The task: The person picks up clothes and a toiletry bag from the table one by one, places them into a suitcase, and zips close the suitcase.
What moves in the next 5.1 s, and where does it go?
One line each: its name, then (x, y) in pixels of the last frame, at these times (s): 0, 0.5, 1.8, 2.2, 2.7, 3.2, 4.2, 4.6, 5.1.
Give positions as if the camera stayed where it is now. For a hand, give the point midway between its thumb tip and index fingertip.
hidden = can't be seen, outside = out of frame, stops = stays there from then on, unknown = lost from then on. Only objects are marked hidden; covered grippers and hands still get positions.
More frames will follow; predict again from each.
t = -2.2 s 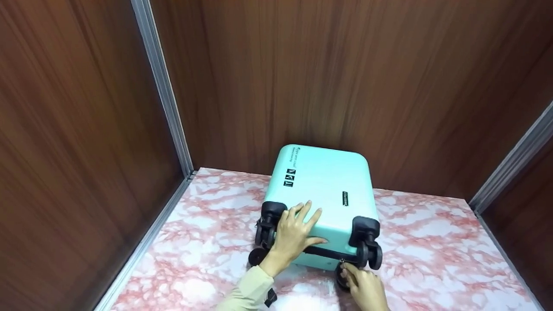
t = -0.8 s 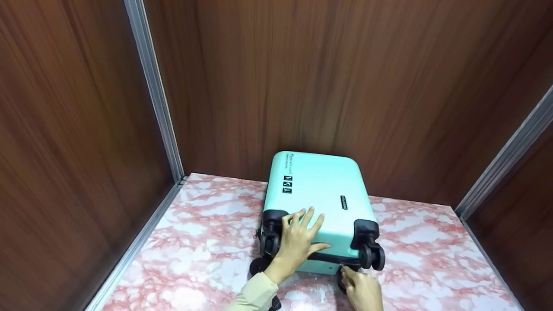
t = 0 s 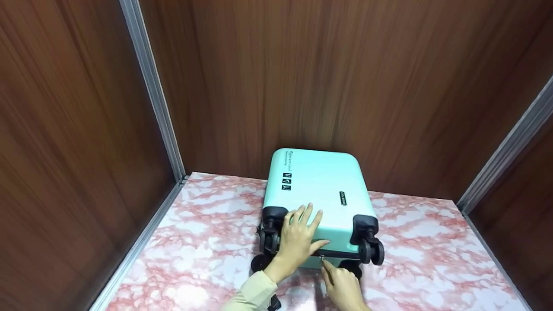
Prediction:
metal suitcase zipper pull: (322, 258) (323, 259) (318, 261) (316, 261) (316, 261) (317, 260) (315, 256) (314, 257) (308, 256)
left hand: (330, 224) (326, 225) (308, 266) (315, 263) (317, 263) (319, 265) (317, 258) (315, 258) (307, 260)
right hand: (325, 263) (329, 267) (323, 269) (319, 268) (319, 268) (321, 269) (342, 238) (345, 223) (344, 225)

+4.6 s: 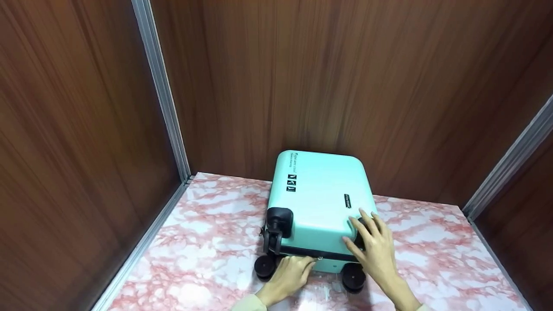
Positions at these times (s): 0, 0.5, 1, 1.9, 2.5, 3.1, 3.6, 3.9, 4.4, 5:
metal suitcase zipper pull: (318, 259) (311, 258) (302, 257) (287, 254) (282, 253) (284, 253) (284, 252) (284, 252) (269, 244) (264, 237)
left hand: (319, 260) (311, 261) (300, 260) (285, 259) (280, 259) (282, 257) (284, 245) (284, 244) (273, 250) (268, 243)
right hand: (350, 226) (348, 227) (348, 228) (348, 228) (349, 228) (357, 230) (363, 226) stops

